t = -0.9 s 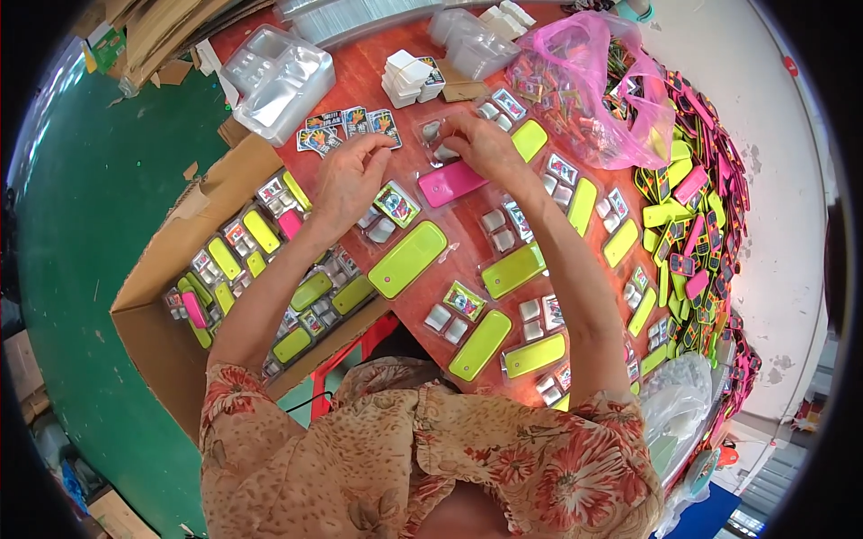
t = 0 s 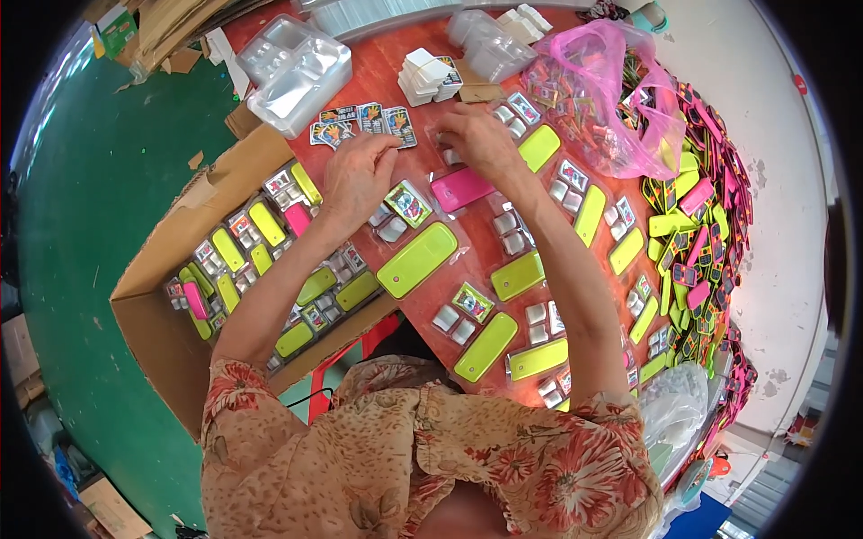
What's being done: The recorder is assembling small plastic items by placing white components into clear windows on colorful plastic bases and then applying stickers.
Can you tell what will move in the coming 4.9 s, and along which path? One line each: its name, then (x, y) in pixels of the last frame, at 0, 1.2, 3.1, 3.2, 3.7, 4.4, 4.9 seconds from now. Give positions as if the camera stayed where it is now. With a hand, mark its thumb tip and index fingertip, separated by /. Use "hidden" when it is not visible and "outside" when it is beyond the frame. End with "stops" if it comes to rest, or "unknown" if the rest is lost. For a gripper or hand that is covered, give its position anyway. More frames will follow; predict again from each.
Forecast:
blister pack with lime-green toy phone: hidden hidden (594, 423) (574, 417) (564, 428) (549, 393) (558, 420)
blister pack with lime-green toy phone: (561, 392) (561, 392) (561, 392) (561, 392) (560, 402) (542, 401) (553, 428)
left hand: (395, 153)/(396, 146) (382, 221)/(385, 209) (536, 373)/(549, 362) (531, 397)/(552, 384) (537, 403)/(563, 389) (550, 372)/(570, 338) (569, 396)/(585, 364)
right hand: (449, 136)/(445, 128) (410, 230)/(407, 226) (594, 405)/(605, 401) (583, 435)/(588, 440) (580, 445)/(575, 444) (559, 402)/(560, 398) (579, 429)/(573, 421)

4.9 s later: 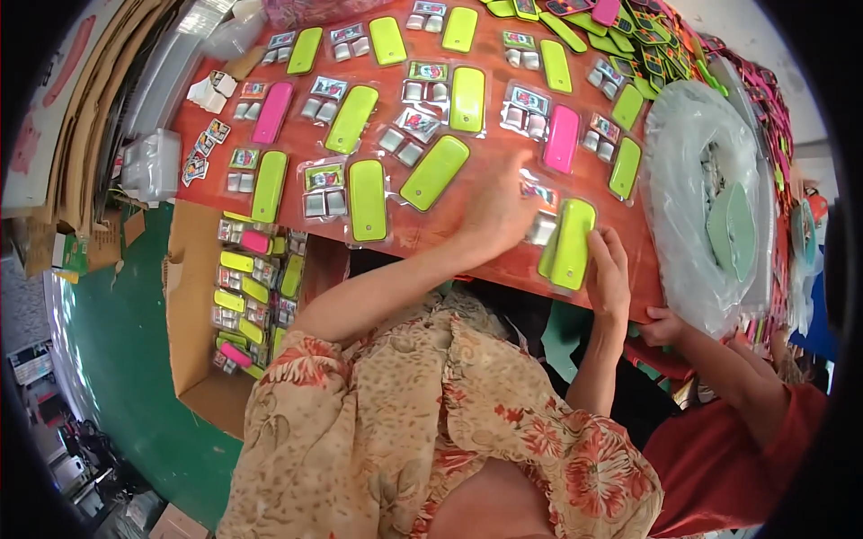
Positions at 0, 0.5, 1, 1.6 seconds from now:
blister pack with lime-green toy phone: (556, 236) (403, 159) (419, 159) (514, 200)
blister pack with lime-green toy phone: (549, 247) (402, 167) (417, 167) (515, 214)
left hand: (539, 200)/(525, 156) (381, 131)/(376, 101) (394, 130)/(387, 98) (441, 147)/(427, 118)
right hand: (594, 231)/(584, 228) (435, 166)/(458, 151) (446, 163)/(463, 145) (543, 204)/(547, 183)

